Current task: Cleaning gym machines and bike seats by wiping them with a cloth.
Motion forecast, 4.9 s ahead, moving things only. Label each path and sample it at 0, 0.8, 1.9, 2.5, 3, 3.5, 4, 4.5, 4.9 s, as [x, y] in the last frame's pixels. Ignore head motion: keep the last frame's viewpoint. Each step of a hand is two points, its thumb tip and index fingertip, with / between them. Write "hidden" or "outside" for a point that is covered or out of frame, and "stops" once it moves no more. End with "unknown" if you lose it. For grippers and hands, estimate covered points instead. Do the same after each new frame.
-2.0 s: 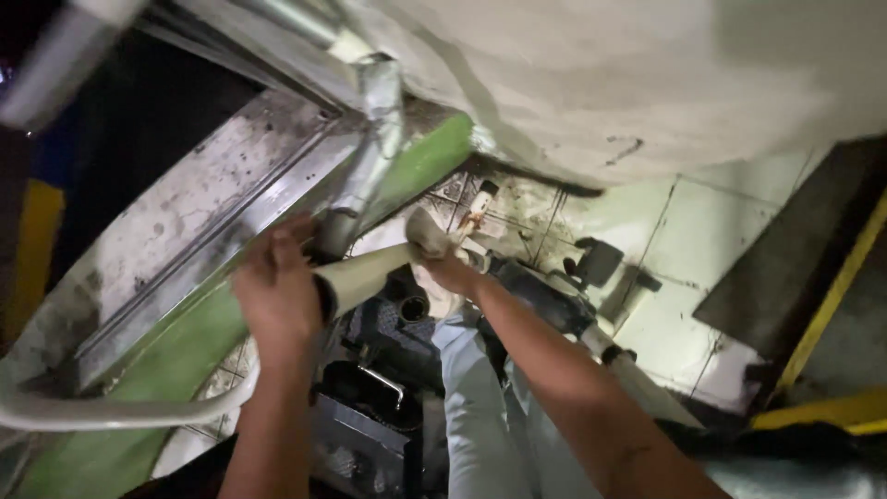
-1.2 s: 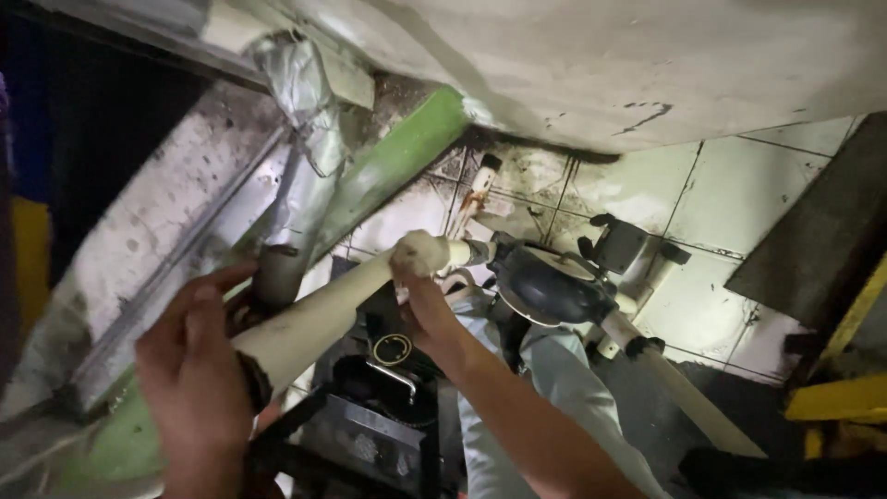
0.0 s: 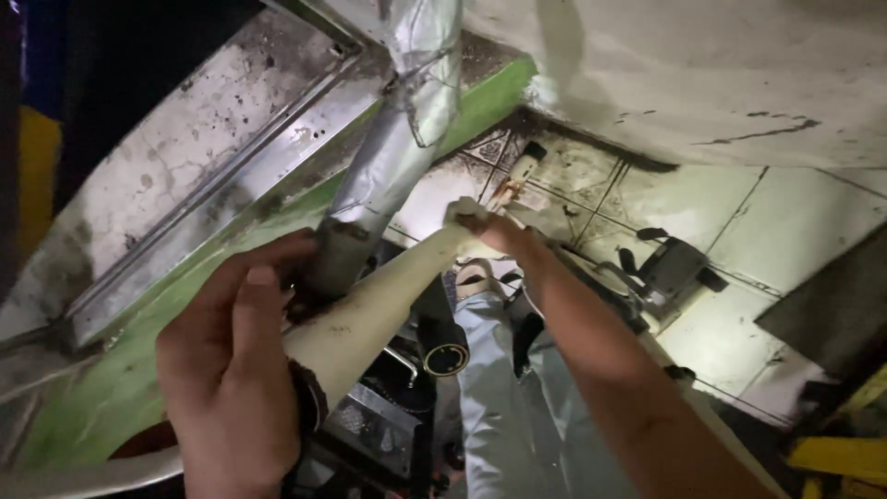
beige cloth: [464, 215] [406, 233] [656, 452] [522, 469] outside outside outside outside outside
left hand: [254, 273]/[295, 253] [238, 291]/[283, 269] [181, 296]/[205, 287] outside outside outside outside outside outside
right hand: [448, 226]/[441, 230] [431, 258]/[418, 255] [685, 462]/[667, 434] [529, 486]/[515, 451] outside outside outside outside outside

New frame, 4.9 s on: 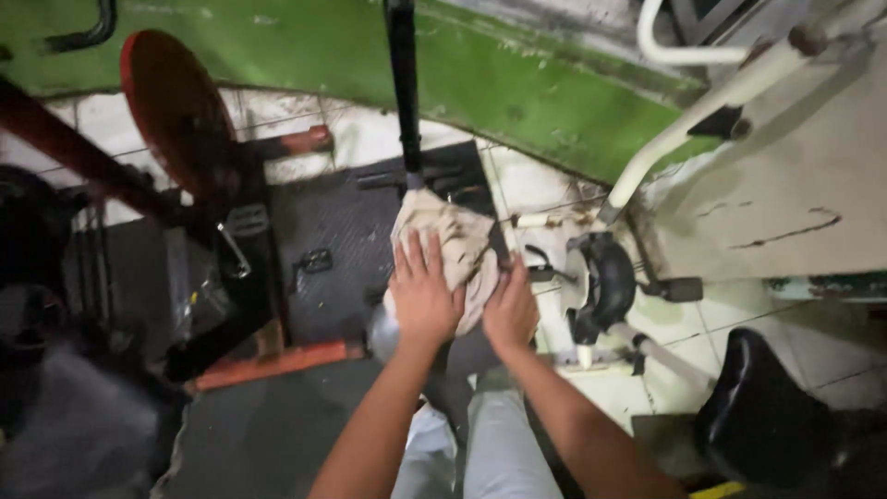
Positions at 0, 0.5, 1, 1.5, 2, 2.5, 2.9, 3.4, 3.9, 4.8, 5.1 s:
beige cloth: [446, 252] [445, 308] [471, 231] [459, 263] [444, 287] [444, 295] [442, 316] [445, 270] [418, 317] [434, 349] [418, 339]
left hand: [459, 289]/[432, 235] [464, 302]/[399, 273] [458, 203]/[433, 216] [467, 262]/[417, 246] [466, 278]/[414, 261] [460, 322]/[429, 266] [438, 305]/[390, 288] [463, 277]/[418, 247] [434, 310]/[375, 306] [459, 341]/[408, 386] [416, 333]/[374, 361]
right hand: [504, 275]/[515, 255] [516, 272]/[517, 259] [511, 276]/[510, 268] [503, 276]/[506, 268] [507, 264]/[505, 257] [514, 265]/[514, 260] [516, 269]/[514, 262] [506, 267]/[508, 264] [498, 284]/[498, 276] stops

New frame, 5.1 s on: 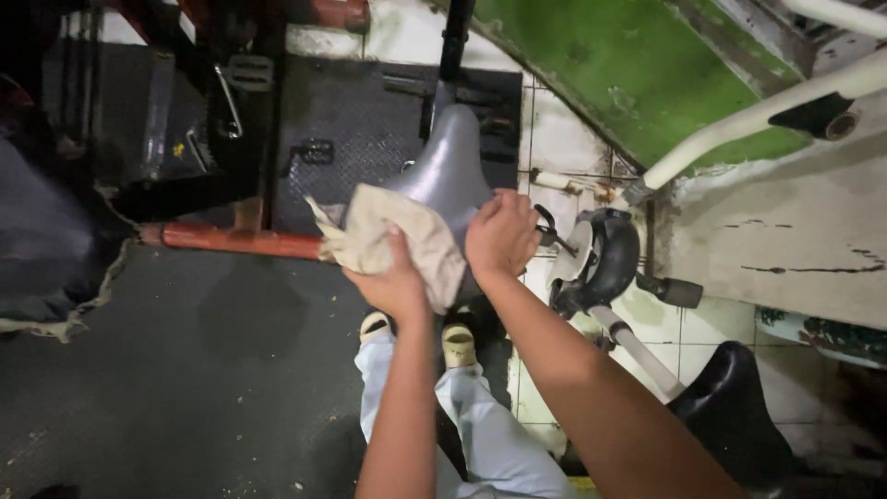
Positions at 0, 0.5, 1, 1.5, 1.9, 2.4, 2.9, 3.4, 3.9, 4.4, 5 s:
beige cloth: [395, 238] [369, 225] [425, 213] [453, 177] [480, 132] [493, 163] [473, 212] [475, 231] [401, 275] [422, 261] [466, 236]
left hand: [395, 228]/[341, 250] [385, 233]/[337, 225] [466, 284]/[461, 231] [455, 245]/[478, 197] [498, 165]/[490, 105] [504, 144]/[485, 135] [495, 214]/[462, 198] [431, 263]/[470, 260] [434, 196]/[456, 170] [473, 194]/[507, 171] [456, 206]/[503, 181]
right hand: [494, 201]/[497, 193] [496, 206]/[495, 198] [500, 203]/[501, 200] [504, 202]/[520, 191] [511, 192]/[533, 182] [507, 215]/[537, 200] [515, 226]/[565, 223] [511, 324]/[500, 312] [452, 248]/[472, 246] [386, 255]/[426, 266] [497, 238]/[512, 224]

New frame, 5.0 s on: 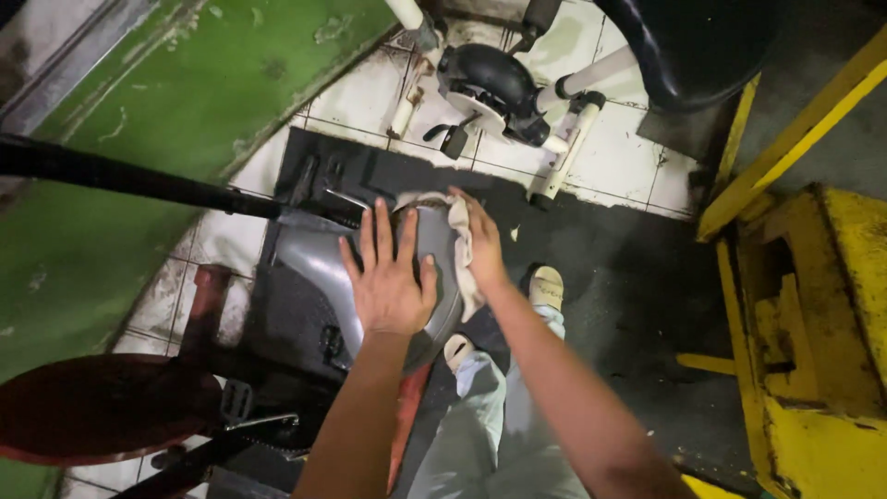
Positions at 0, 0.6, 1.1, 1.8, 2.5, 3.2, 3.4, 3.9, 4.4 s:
beige cloth: [457, 243] [505, 258] [454, 255] [452, 242] [490, 346] [444, 224] [443, 205] [445, 325] [450, 258]
left hand: [430, 260]/[410, 209] [427, 260]/[410, 211] [424, 260]/[409, 213] [421, 256]/[409, 210] [418, 250]/[405, 208] [414, 254]/[407, 211] [416, 253]/[409, 209] [414, 251]/[409, 209] [343, 265]/[299, 254]
right hand: [465, 212]/[452, 191] [450, 295]/[470, 254] [463, 235]/[460, 217] [457, 219]/[463, 196] [510, 315]/[505, 319] [438, 206]/[456, 189] [439, 188]/[435, 193] [422, 337]/[426, 320] [447, 236]/[474, 220]

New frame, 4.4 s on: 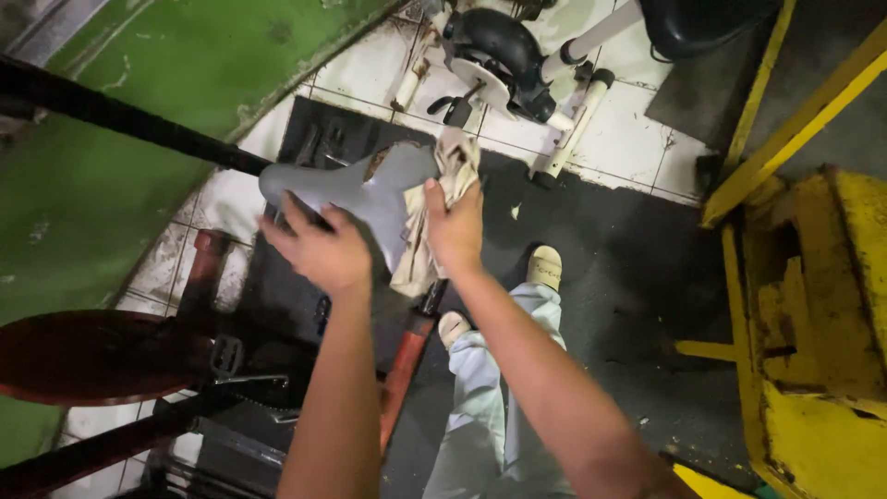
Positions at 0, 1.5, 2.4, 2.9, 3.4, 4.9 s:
beige cloth: [435, 208] [407, 162] [415, 187] [427, 184] [482, 203] outside
black exercise bike with gray seat: [312, 184] [280, 211] [313, 204] [319, 211] [335, 216] [293, 199]
left hand: [324, 206]/[280, 193] [331, 238]/[343, 235] [349, 248]/[360, 277] [361, 245]/[364, 267] [405, 274]/[398, 277] [447, 305]/[429, 299]
right hand: [430, 184]/[460, 171] [377, 150]/[383, 111] [363, 185]/[378, 147] [373, 183]/[376, 126] [442, 193]/[448, 148] outside

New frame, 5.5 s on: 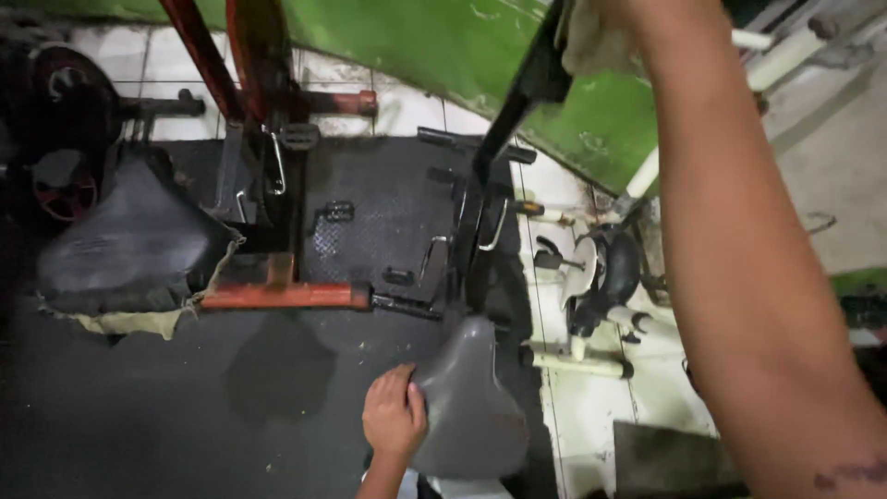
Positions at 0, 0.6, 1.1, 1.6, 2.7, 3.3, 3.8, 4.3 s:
beige cloth: [634, 94] [601, 134] [690, 301] outside [548, 276] [577, 362] [597, 343] [558, 262]
black exercise bike with gray seat: [464, 243] [435, 324] [480, 326] outside [430, 326] [513, 433] [506, 428] [461, 404]
left hand: [411, 387]/[409, 369] [426, 496]/[421, 477] outside/[465, 494] [423, 442]/[437, 438] [261, 66]/[251, 72] [270, 66]/[272, 99] [249, 67]/[267, 106] unknown

